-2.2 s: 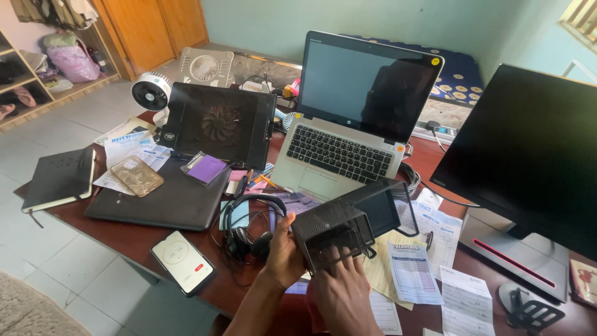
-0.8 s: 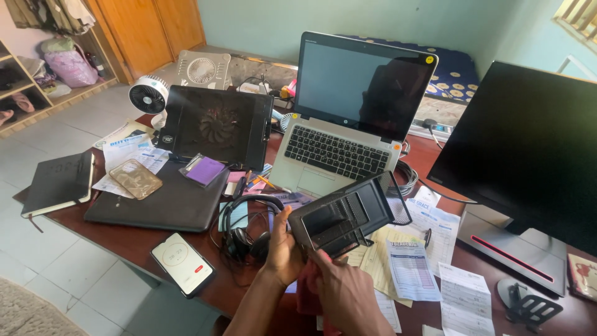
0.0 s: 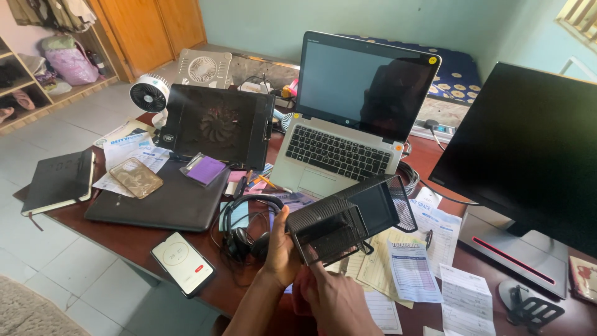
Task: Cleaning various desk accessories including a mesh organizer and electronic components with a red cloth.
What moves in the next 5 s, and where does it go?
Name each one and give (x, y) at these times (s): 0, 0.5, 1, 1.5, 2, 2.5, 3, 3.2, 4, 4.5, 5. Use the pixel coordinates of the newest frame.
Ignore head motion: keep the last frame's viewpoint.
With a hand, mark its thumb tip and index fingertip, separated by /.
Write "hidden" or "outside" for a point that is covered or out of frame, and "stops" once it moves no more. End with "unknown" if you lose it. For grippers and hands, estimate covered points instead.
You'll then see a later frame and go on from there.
red cloth: (303, 291) (320, 297) (319, 297) (302, 297) (300, 301) (320, 300) (304, 302) (317, 302) (317, 302) (304, 298) (307, 303)
left hand: (281, 210)/(319, 214) (287, 210)/(320, 211) (288, 209)/(317, 211) (279, 206)/(309, 207) (286, 209)/(320, 212) (291, 208)/(323, 210) (293, 205)/(326, 208) (295, 207)/(326, 210) (291, 208)/(324, 211) (291, 206)/(319, 212) (298, 208)/(327, 213)
right hand: (308, 285)/(307, 246) (332, 270)/(346, 264) (332, 271)/(340, 269) (312, 286)/(307, 250) (311, 290)/(315, 255) (348, 266)/(354, 265) (317, 290)/(321, 254) (335, 274)/(339, 263) (342, 272)/(344, 254) (308, 287)/(310, 252) (321, 291)/(326, 268)

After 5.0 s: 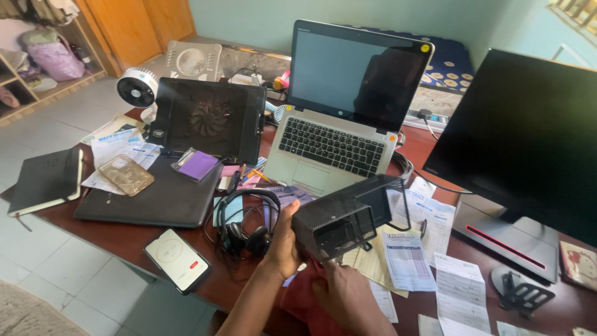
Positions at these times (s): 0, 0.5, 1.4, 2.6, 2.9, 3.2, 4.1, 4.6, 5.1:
black mesh desk organizer: (349, 217) (348, 217) (347, 220) (321, 205) (319, 209) (314, 215) (343, 243) (335, 235) (334, 238)
red cloth: (303, 297) (317, 297) (316, 296) (346, 301) (367, 304) (380, 303) (358, 269) (358, 257) (349, 279)
left hand: (293, 202)/(323, 207) (292, 200)/(322, 204) (291, 205)/(321, 209) (254, 199)/(301, 193) (249, 202)/(297, 195) (245, 204)/(294, 197) (281, 215)/(309, 226) (274, 210)/(305, 218) (273, 210)/(305, 218)
right hand: (317, 285)/(322, 261) (330, 271)/(341, 256) (331, 271)/(342, 261) (372, 282)/(353, 265) (389, 273)/(368, 272) (403, 281)/(393, 288) (353, 265)/(355, 222) (371, 270)/(362, 235) (351, 279)/(349, 227)

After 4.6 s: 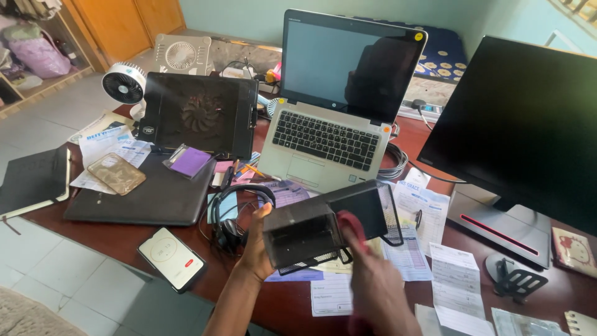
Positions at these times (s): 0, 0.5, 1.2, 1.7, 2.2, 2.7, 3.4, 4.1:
red cloth: (353, 247) (344, 270) (356, 287) (346, 276) (361, 275) (342, 286) (344, 273) (361, 299)
left hand: (267, 204)/(298, 210) (266, 203)/(298, 211) (280, 206)/(307, 216) (269, 202)/(300, 205) (286, 212)/(312, 219) (272, 206)/(299, 211) (263, 202)/(293, 208) (259, 202)/(294, 210)
right hand: (366, 260)/(355, 225) (345, 269)/(343, 218) (355, 263)/(357, 230) (350, 270)/(355, 236) (362, 266)/(381, 228) (344, 264)/(343, 242) (348, 270)/(344, 242) (341, 279)/(332, 241)

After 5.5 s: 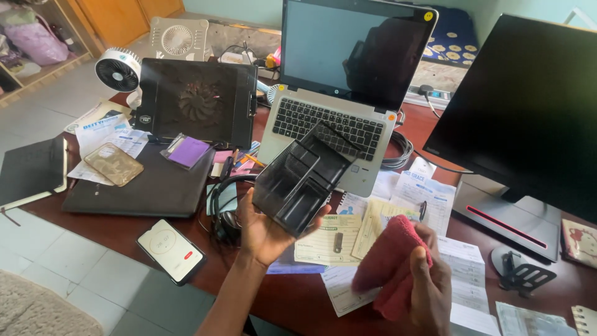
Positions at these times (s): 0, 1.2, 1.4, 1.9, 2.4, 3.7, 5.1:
black mesh desk organizer: (304, 179) (304, 182) (305, 183) (314, 193) (320, 187) (301, 197) (308, 201)
red cloth: (392, 269) (331, 255) (302, 259) (317, 270) (304, 284) (308, 299) (319, 301)
left hand: (248, 187)/(302, 177) (255, 190)/(309, 174) (260, 203)/(340, 185) (273, 213)/(302, 206) (274, 204)/(344, 191) (265, 222)/(297, 215) (264, 212)/(321, 199)
right hand: (421, 247)/(397, 231) (335, 275)/(335, 249) (300, 288)/(304, 248) (317, 253)/(320, 221) (306, 298)/(304, 260) (303, 270)/(304, 233) (309, 256)/(307, 235)

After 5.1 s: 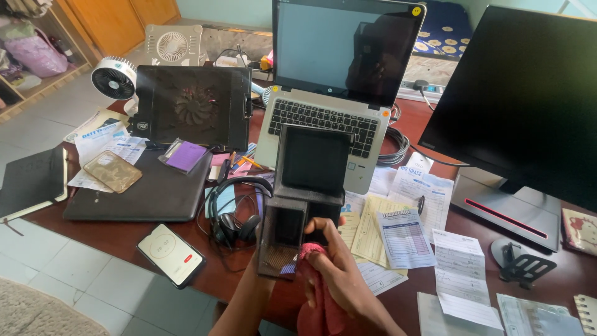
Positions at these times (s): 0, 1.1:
black mesh desk organizer: (305, 198) (293, 185)
red cloth: (319, 297) (299, 243)

